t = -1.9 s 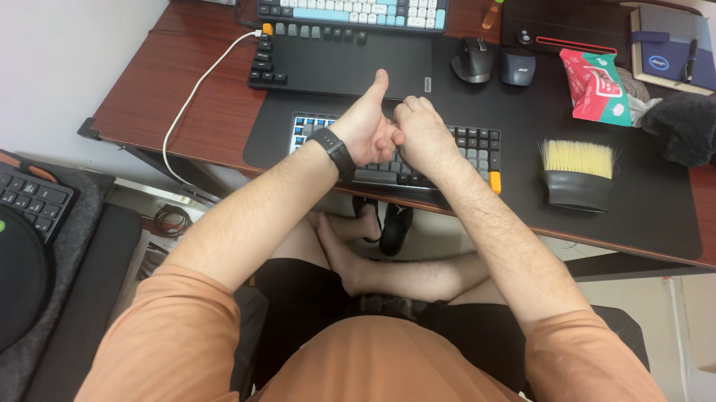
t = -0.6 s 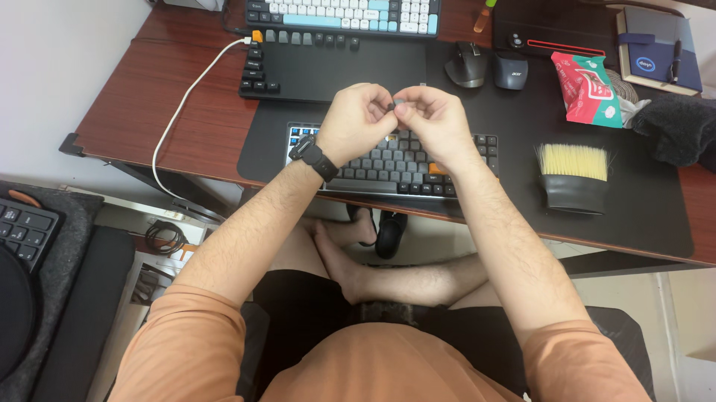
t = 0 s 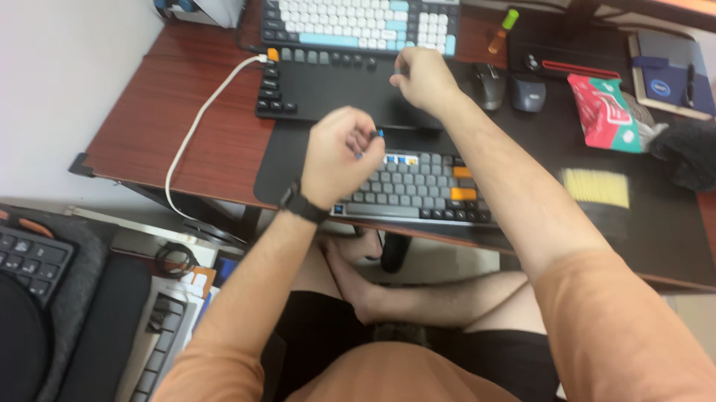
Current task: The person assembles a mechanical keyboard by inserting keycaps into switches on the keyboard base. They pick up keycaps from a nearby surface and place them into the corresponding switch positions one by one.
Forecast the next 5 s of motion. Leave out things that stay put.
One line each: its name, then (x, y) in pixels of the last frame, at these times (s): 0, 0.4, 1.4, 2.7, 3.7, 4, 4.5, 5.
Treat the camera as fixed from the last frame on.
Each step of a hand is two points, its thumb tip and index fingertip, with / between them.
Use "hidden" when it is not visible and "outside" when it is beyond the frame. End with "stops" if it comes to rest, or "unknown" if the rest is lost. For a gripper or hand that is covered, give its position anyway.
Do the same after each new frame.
gray keycap: (400, 89) (383, 65) hidden (386, 64) stops
black and blue key switch: (378, 134) (351, 144) (351, 152) (424, 140) hidden hidden hidden (420, 162)
left hand: (380, 141)/(372, 136) (352, 150)/(346, 143) (354, 158)/(346, 151) (427, 148)/(425, 133) (425, 160)/(424, 157) (424, 162)/(422, 162) (424, 161)/(420, 162) (414, 159)/(420, 155)
right hand: (394, 81)/(401, 69) (385, 71)/(389, 63) (390, 72)/(388, 64) (429, 140)/(428, 137) (461, 206)/(472, 199) (461, 206)/(473, 200) (458, 203)/(469, 198) (462, 205)/(467, 197)

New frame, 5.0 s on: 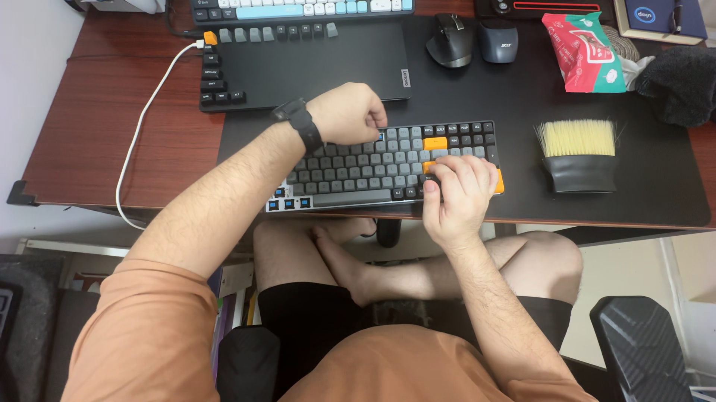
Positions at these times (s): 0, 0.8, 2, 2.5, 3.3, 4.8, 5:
left hand: (375, 133)/(381, 128) (371, 135)/(377, 128) (390, 118)/(408, 146) (372, 87)/(410, 132) (373, 75)/(408, 128) (373, 93)/(381, 126) (385, 111)/(387, 126)
right hand: (426, 179)/(432, 169) (425, 177)/(431, 166) (401, 138)/(397, 128) (406, 141)/(399, 127) (398, 142)/(400, 127) (396, 129)/(400, 123) (390, 127)/(394, 119)

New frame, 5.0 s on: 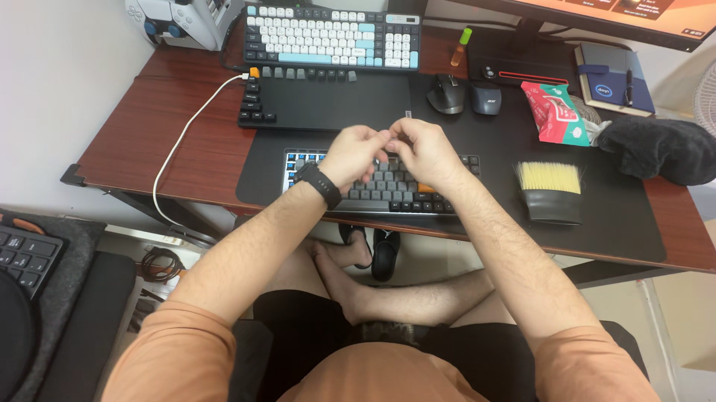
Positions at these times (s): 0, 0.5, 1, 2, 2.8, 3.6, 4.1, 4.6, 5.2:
gray keycap: hidden (400, 128) (390, 135) (377, 132) (368, 78) stops
black and blue key switch: hidden (394, 131) (384, 138) (370, 135) (333, 163) (368, 131) (401, 138) (394, 151) (386, 164)
left hand: (387, 132)/(387, 146) (395, 139)/(394, 131) (392, 145)/(385, 142) (379, 141)/(369, 134) (336, 170)/(331, 156) (368, 135)/(366, 127) (402, 144)/(402, 137) (374, 146)/(374, 144) (382, 161)/(377, 162)
right hand: (389, 144)/(393, 138) (406, 129)/(402, 127) (393, 136)/(386, 134) (379, 136)/(372, 129) (366, 80)/(371, 75) (393, 131)/(391, 128) (407, 138)/(406, 140) (399, 149)/(401, 149) (394, 158)/(394, 162)

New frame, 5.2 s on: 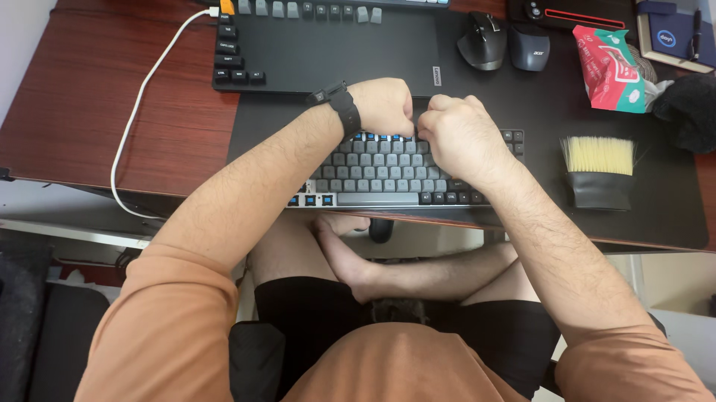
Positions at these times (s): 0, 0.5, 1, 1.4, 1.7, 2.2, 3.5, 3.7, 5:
black and blue key switch: (409, 137) (419, 136) (423, 136) stops
left hand: (405, 134)/(396, 132) (407, 132)/(399, 127) (415, 134)/(393, 129) (413, 132)/(395, 127) (427, 124)/(431, 111) (437, 123)/(433, 139) (427, 71)/(435, 136) (424, 70)/(436, 138) (463, 127)/(464, 113)
right hand: (425, 133)/(425, 138) (468, 128)/(463, 122) (452, 135)/(436, 137) (471, 134)/(458, 126) (480, 142)/(480, 128) (444, 141)/(446, 129) (439, 135)/(437, 122) (439, 133)/(437, 125) (458, 111)/(450, 113)

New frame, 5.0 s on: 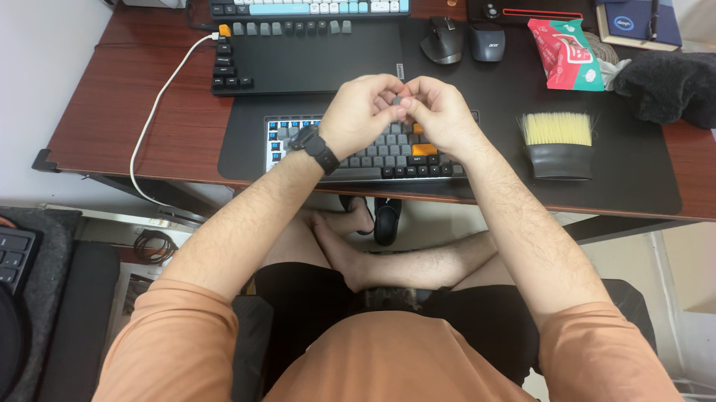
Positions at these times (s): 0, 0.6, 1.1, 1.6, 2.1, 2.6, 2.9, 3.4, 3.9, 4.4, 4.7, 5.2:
gray keycap: (397, 100) (353, 20) (351, 29) (358, 30) stops
gray keycap: hidden hidden hidden hidden hidden hidden hidden hidden hidden (407, 79) (393, 62) (384, 30)
left hand: (403, 108)/(404, 97) (355, 28)/(353, 14) (352, 36)/(349, 29) (368, 50)/(367, 59) (395, 92)/(412, 134) (396, 71)/(408, 122) (379, 62)/(403, 119) (383, 61)/(412, 113) (371, 63)/(406, 118) (405, 56)/(400, 81) (395, 48)/(394, 64) (345, 24)/(338, 5)
right hand: (404, 99)/(399, 102) (400, 72)/(410, 65) (419, 112)/(425, 102) (413, 116)/(411, 106) (408, 126)/(405, 120) (412, 125)/(408, 116) (412, 131)/(409, 115) (418, 131)/(409, 112) (410, 125)/(407, 115) (409, 81)/(414, 74) (391, 71)/(396, 56) (386, 40)/(387, 31)

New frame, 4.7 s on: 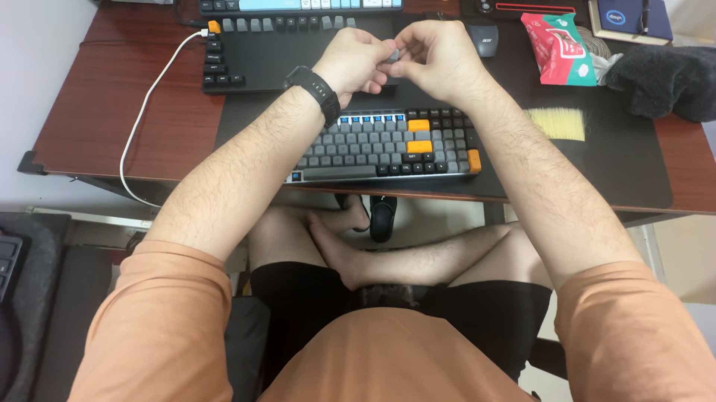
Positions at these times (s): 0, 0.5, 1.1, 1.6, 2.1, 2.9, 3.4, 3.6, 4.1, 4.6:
gray keycap: (393, 56) (382, 23) (369, 25) stops
left hand: (394, 41)/(394, 58) (342, 17)/outside (361, 33)/(358, 21) (379, 65)/(375, 88) (413, 86)/(419, 122) (394, 58)/(431, 118) (390, 49)/(413, 105) (389, 48)/(418, 105) (387, 46)/(410, 101) (370, 49)/(419, 110)
right hand: (390, 65)/(395, 50) (384, 33)/(385, 25) (372, 34)/(375, 23) (415, 84)/(416, 75) (422, 123)/(419, 114) (425, 130)/(419, 114) (424, 129)/(422, 116) (423, 131)/(422, 116) (423, 130)/(422, 115) (435, 122)/(424, 115)

